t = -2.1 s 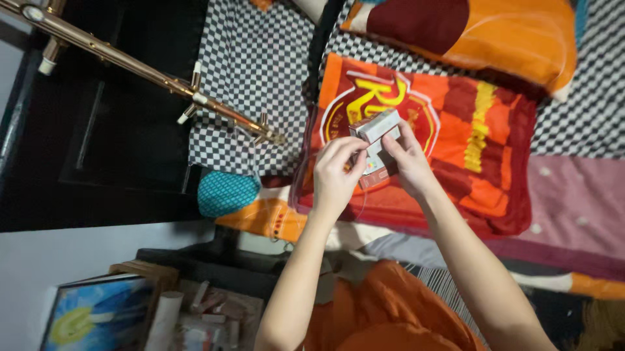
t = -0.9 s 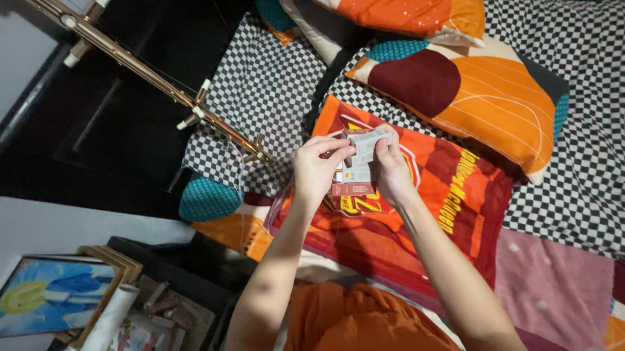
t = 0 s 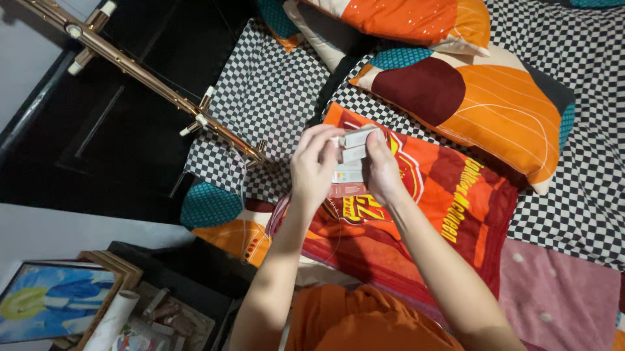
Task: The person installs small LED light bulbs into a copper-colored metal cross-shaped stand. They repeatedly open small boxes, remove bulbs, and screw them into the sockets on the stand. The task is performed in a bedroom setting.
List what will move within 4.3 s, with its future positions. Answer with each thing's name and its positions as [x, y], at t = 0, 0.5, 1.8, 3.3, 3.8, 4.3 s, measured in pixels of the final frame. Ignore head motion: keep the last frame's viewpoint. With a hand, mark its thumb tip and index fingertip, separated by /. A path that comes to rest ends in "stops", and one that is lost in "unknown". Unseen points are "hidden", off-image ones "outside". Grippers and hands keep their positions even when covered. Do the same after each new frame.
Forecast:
small red and white bulb box: [352, 164] [349, 174] [338, 153] [347, 177] stops
copper metal light stand: [151, 82] [151, 82] [151, 82] [172, 94] stops
small white LED bulb: hidden hidden [294, 149] [251, 153] stops
left hand: [326, 144]/[334, 133] [328, 163]/[333, 162] [291, 159]/[298, 155] [236, 144]/[222, 138] [237, 142]/[231, 139] [235, 145]/[230, 142]
right hand: [374, 132]/[359, 133] [367, 139]/[350, 145] [340, 129]/[345, 120] [265, 168]/[267, 168] [263, 164]/[268, 162] [261, 163]/[270, 154]

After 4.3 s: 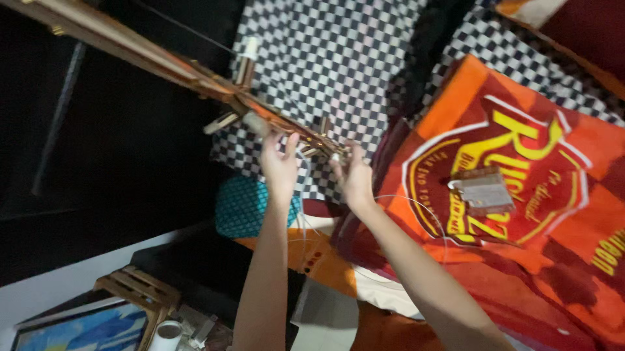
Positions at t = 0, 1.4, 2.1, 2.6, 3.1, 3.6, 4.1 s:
small red and white bulb box: [483, 191] [591, 199] [615, 185] [609, 169] [577, 151] outside [571, 166]
copper metal light stand: [181, 73] [168, 73] stops
small white LED bulb: [335, 158] [348, 166] stops
left hand: [296, 136]/[285, 128] outside outside outside [623, 169]/[607, 151] [571, 168]/[578, 154] [567, 170]/[567, 150]
right hand: [334, 159]/[346, 144] [613, 176]/[585, 168] outside outside outside outside outside

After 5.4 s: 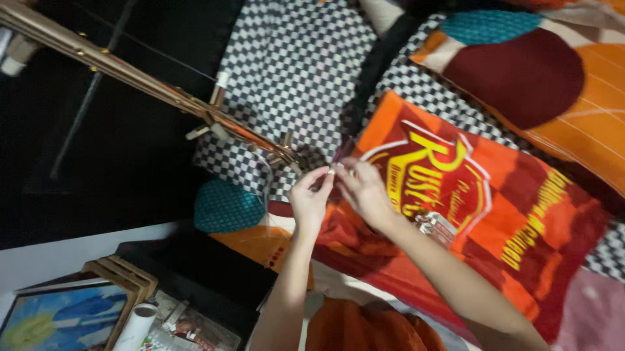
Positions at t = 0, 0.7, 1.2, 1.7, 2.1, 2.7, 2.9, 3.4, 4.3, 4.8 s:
copper metal light stand: [156, 90] [153, 102] [167, 121] [222, 150] [306, 82] [322, 68] [303, 53] [359, 9] [432, 15] [409, 26]
small white LED bulb: [296, 169] [295, 170] [311, 182] [336, 208] [345, 206] [353, 224] [346, 219] hidden hidden hidden
small white LED bulb: [332, 170] [303, 126] [316, 136] [343, 121] [355, 104] [356, 106] [386, 117] [468, 149] [480, 240] [470, 234]
left hand: [330, 177]/[326, 168] [260, 133]/[228, 142] [270, 146]/[242, 137] [318, 171]/[307, 162] [340, 167]/[334, 154] [351, 121]/[338, 115] [335, 111]/[321, 105] outside outside outside
right hand: [342, 180]/[342, 161] [303, 124]/[304, 126] [316, 134]/[316, 134] [349, 121]/[345, 115] [364, 106]/[356, 95] [363, 101]/[354, 95] [398, 116]/[387, 110] [478, 152]/[473, 144] [485, 245]/[488, 234] [473, 237]/[475, 227]

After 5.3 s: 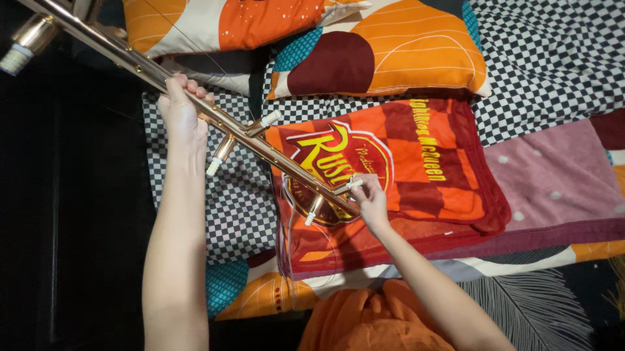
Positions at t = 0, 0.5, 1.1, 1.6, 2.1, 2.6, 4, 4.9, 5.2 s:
copper metal light stand: [200, 105] [158, 140] [61, 190] [48, 218] [19, 224] [45, 222] [41, 229] [26, 231] [23, 234]
small white LED bulb: [355, 183] [322, 172] [223, 191] [210, 202] [190, 212] hidden hidden hidden hidden
left hand: [183, 76]/[183, 77] [136, 117]/[140, 123] [104, 186]/[96, 193] [95, 207]/[84, 226] [74, 214]/[75, 224] [101, 213]/[94, 223] [84, 221]/[47, 244] [77, 224]/[42, 250] [74, 224]/[42, 248]
right hand: [354, 186]/[352, 183] [321, 190]/[329, 166] [205, 209]/[193, 194] [181, 220]/[172, 220] [160, 228]/[146, 226] [168, 227]/[158, 223] [173, 229]/[155, 229] [175, 226]/[146, 232] [171, 226]/[148, 233]

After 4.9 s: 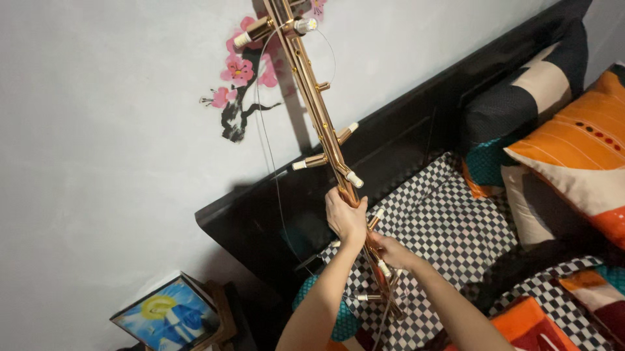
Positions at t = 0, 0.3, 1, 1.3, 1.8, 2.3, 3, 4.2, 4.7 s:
copper metal light stand: [337, 164] [335, 163] [337, 165] [347, 165] [330, 160] [337, 161] [331, 145] [328, 146] [324, 144]
left hand: [367, 199]/[341, 189] [366, 196]/[341, 188] [365, 201]/[349, 195] [370, 202]/[358, 192] [356, 190]/[339, 176] [370, 194]/[344, 186] [359, 176]/[329, 166] [356, 181]/[341, 176] [352, 176]/[336, 168]
right hand: [374, 252]/[359, 232] [373, 250]/[358, 234] [375, 257]/[359, 234] [379, 257]/[362, 233] [365, 245]/[362, 231] [367, 250]/[366, 242] [358, 236]/[355, 231] [361, 236]/[352, 230] [360, 236]/[354, 218]

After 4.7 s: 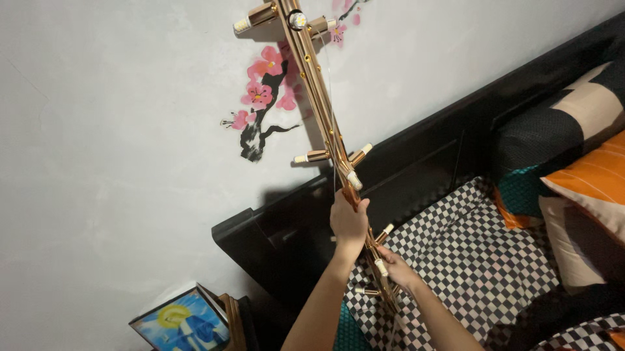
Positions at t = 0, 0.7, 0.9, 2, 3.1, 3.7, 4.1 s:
copper metal light stand: [342, 166] [344, 164] [342, 164] [346, 182] [324, 235] [326, 222] [333, 218]
left hand: [367, 200]/[351, 191] [369, 197]/[352, 191] [367, 197]/[349, 189] [373, 214]/[357, 211] [351, 274]/[329, 261] [349, 261]/[332, 252] [355, 252]/[336, 240]
right hand: [376, 262]/[370, 242] [375, 257]/[372, 244] [373, 257]/[371, 244] [376, 279]/[378, 276] [358, 333]/[359, 313] [358, 321]/[361, 307] [359, 317]/[363, 304]

